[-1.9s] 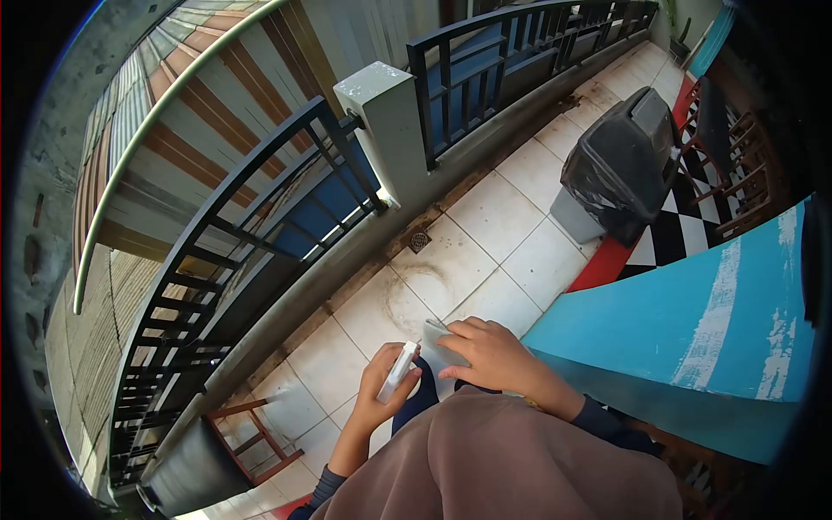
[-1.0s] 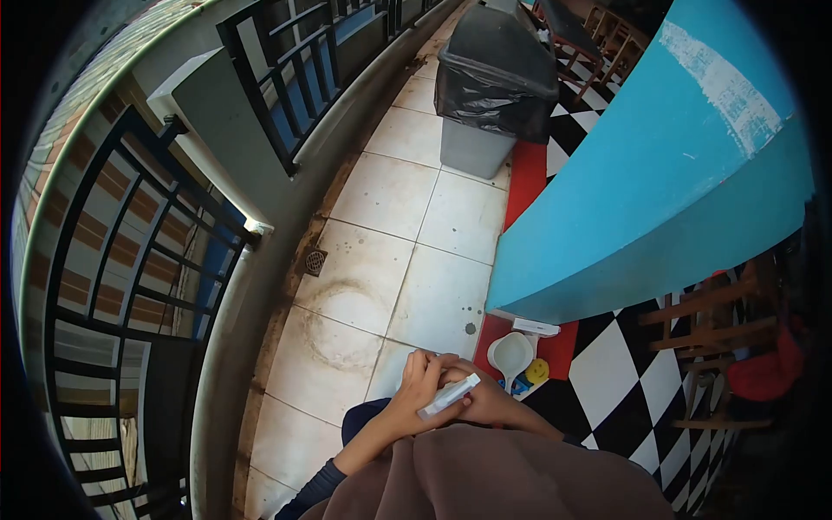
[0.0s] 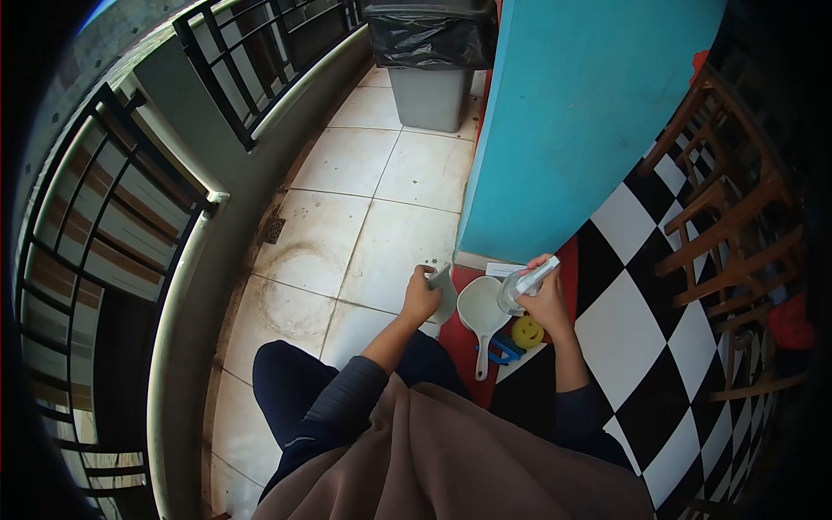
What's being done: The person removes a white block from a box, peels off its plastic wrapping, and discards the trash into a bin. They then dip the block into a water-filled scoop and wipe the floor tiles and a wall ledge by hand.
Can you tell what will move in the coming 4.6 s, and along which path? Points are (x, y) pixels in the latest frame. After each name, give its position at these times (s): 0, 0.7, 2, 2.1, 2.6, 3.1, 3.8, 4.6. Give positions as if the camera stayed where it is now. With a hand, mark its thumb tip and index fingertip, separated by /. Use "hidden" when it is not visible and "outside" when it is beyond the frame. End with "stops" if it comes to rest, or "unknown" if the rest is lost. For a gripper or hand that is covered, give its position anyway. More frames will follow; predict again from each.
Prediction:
clear spray bottle with white trigger: (521, 287) (465, 255) (480, 281) stops
gray folded cloth: (442, 294) (445, 291) (458, 309) stops
white plastic water scoop: (484, 308) (484, 308) (484, 308) (484, 308) (484, 308) (499, 313) (499, 319) (494, 303)
left hand: (436, 289)/(430, 273) (445, 301)/(439, 302) (464, 321)/(450, 315) (469, 324)/(457, 319) (463, 319)/(461, 322) (514, 356)/(495, 364) (485, 361)/(478, 364) (442, 337)/(435, 331)
right hand: (513, 294)/(534, 265) (459, 265)/(473, 242) (481, 290)/(485, 264) (480, 289)/(482, 262) (483, 285)/(490, 260) (541, 303)/(545, 295) (541, 342)/(545, 340) (546, 333)/(549, 335)

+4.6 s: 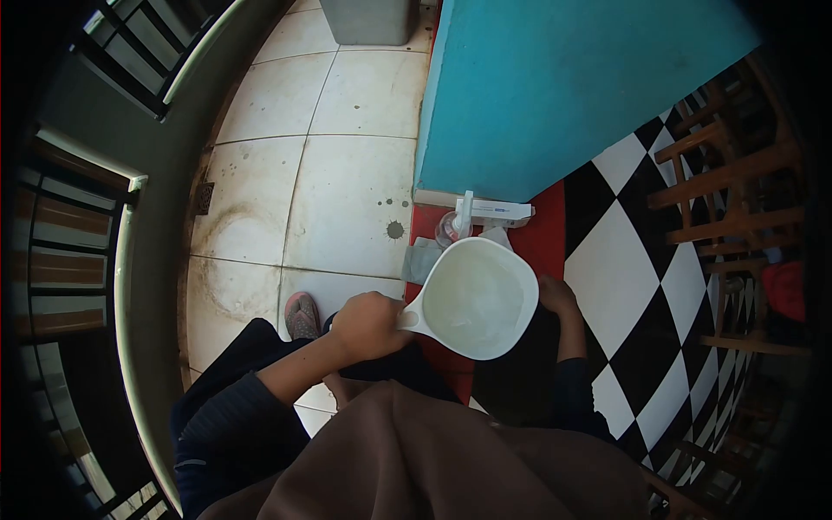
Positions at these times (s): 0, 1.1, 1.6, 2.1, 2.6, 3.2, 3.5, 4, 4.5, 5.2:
white plastic water scoop: (476, 298) (274, 226) (287, 235) (296, 254) (285, 255) stops
white printed cardboard box: (495, 211) (527, 221) (351, 223) (325, 258) (327, 263) (337, 268) (339, 266) (341, 263) (338, 274) (334, 276)
left hand: (405, 333)/(395, 323) (264, 298)/(255, 311) (293, 280)/(291, 291) (301, 296)/(299, 301) (282, 275)/(285, 271) (331, 280)/(326, 260) (331, 286)/(333, 259) (334, 292)/(335, 253) (330, 297)/(335, 260) (325, 287)/(320, 246)
right hand: (535, 286)/(538, 287) (548, 226)/(553, 219) (361, 230)/(366, 224) (326, 276)/(317, 271) (334, 269)/(325, 262) (344, 276)/(336, 262) (356, 273)/(348, 267) (355, 276)/(343, 263) (344, 282)/(343, 278) (340, 281)/(327, 265)

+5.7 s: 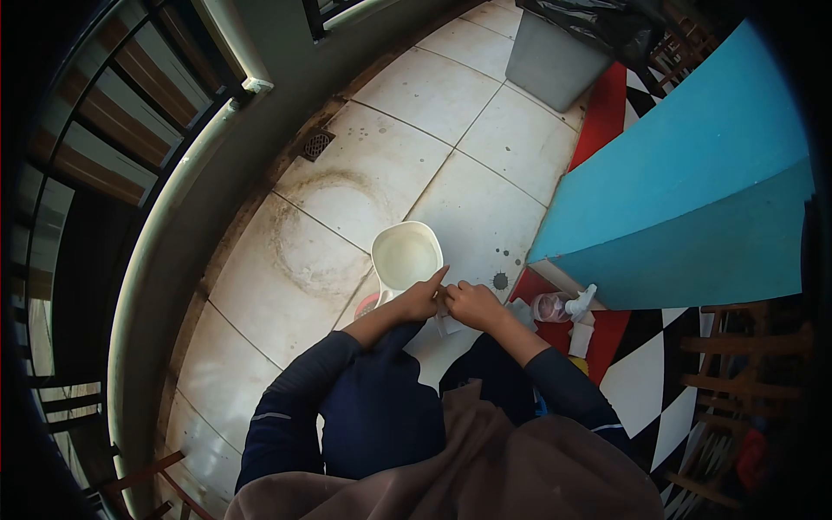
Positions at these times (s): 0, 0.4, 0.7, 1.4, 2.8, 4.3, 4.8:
white printed cardboard box: (446, 311) (444, 311) (444, 311) (442, 309) (455, 311) (464, 321) (459, 322)
left hand: (434, 304)/(444, 264) (435, 305)/(441, 269) (433, 307)/(440, 270) (431, 307)/(438, 272) (446, 339)/(454, 274) (449, 345)/(462, 294) (437, 343)/(450, 297)
right hand: (454, 305)/(454, 300) (450, 309)/(445, 303) (450, 310)/(448, 307) (445, 306)/(445, 302) (464, 306)/(459, 292) (479, 318)/(478, 305) (477, 317)/(476, 314)

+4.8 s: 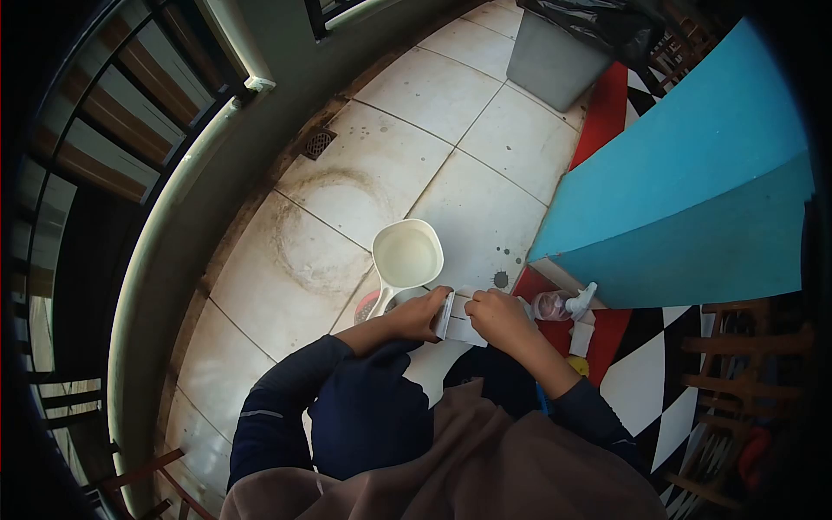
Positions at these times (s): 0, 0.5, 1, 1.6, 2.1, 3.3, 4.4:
white printed cardboard box: (459, 318) (453, 324) (452, 330) (448, 329) (461, 294) outside (573, 326)
left hand: (437, 340)/(450, 294) (430, 343)/(451, 297) (423, 355)/(450, 311) (422, 351)/(445, 307) (441, 349)/(464, 284) (374, 378)/(396, 358) (410, 331)/(427, 313)
right hand: (477, 314)/(475, 310) (464, 315)/(464, 310) (464, 323)/(460, 320) (458, 321)/(460, 313) (519, 300)/(469, 284) (449, 506)/(495, 417) (568, 365)/(550, 342)

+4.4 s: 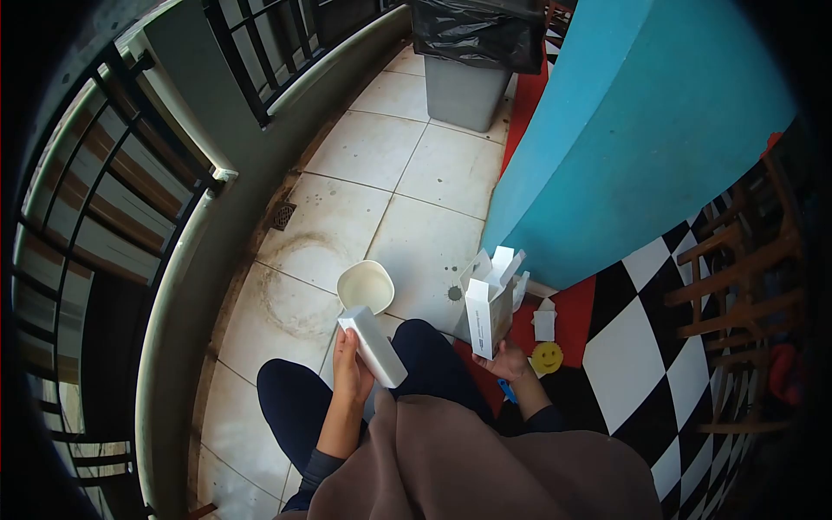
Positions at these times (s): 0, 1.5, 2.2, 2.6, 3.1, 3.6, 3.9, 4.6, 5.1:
white printed cardboard box: (490, 307) (431, 402) stops
white plastic-wrapped block: (372, 346) (326, 416) (324, 406) (334, 410) (337, 413) (342, 408) (343, 412) (341, 416) (348, 417)
left hand: (344, 327)/(360, 317) (347, 427)/(330, 388) (327, 423)/(296, 403) (325, 415)/(313, 414) (320, 409)/(315, 410) (326, 412)/(316, 409) (328, 413)/(315, 409) (331, 417)/(317, 412) (338, 428)/(324, 418)
right hand: (504, 342)/(484, 327) (348, 416)/(335, 409) (333, 427)/(321, 373) (339, 435)/(326, 378) (333, 438)/(324, 383) (338, 426)/(336, 377) (337, 433)/(335, 386) (332, 443)/(332, 388) (352, 453)/(335, 383)

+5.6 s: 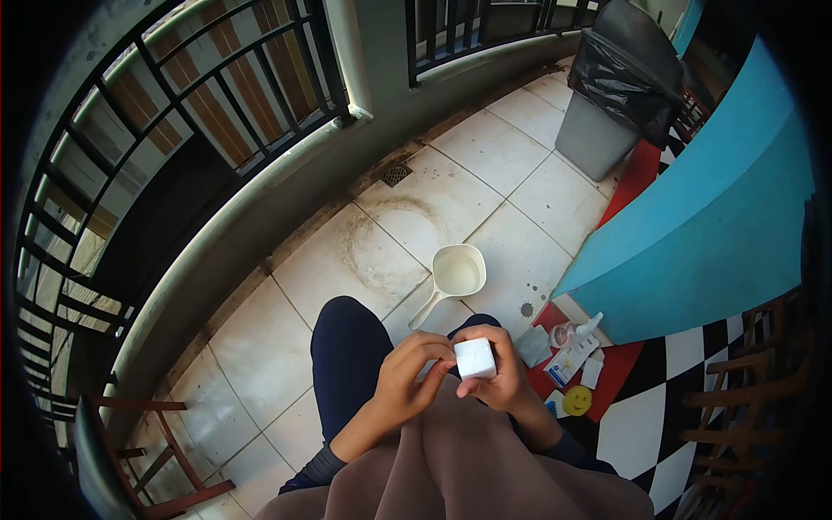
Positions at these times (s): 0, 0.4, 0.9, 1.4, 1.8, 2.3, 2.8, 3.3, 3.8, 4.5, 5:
white plastic-wrapped block: (474, 360) (470, 362) (467, 367) (468, 369) (468, 368) (465, 366) (463, 375) (467, 395) (476, 401) (489, 370) (450, 356)
left hand: (452, 362)/(449, 357) (450, 360)/(446, 352) (449, 366)/(442, 354) (448, 367)/(440, 357) (450, 367)/(442, 357) (452, 365)/(447, 358) (451, 359)/(448, 355) (427, 371)/(441, 363) (426, 380)/(436, 375) (415, 359)/(407, 349) (437, 354)/(435, 347)
right hand: (457, 399)/(471, 333) (455, 393)/(467, 334) (447, 401)/(462, 342) (450, 399)/(463, 344) (451, 394)/(462, 346) (448, 391)/(462, 340) (454, 387)/(463, 336) (471, 348)/(446, 345) (458, 367)/(436, 370) (481, 340)/(480, 313) (429, 379)/(448, 327)

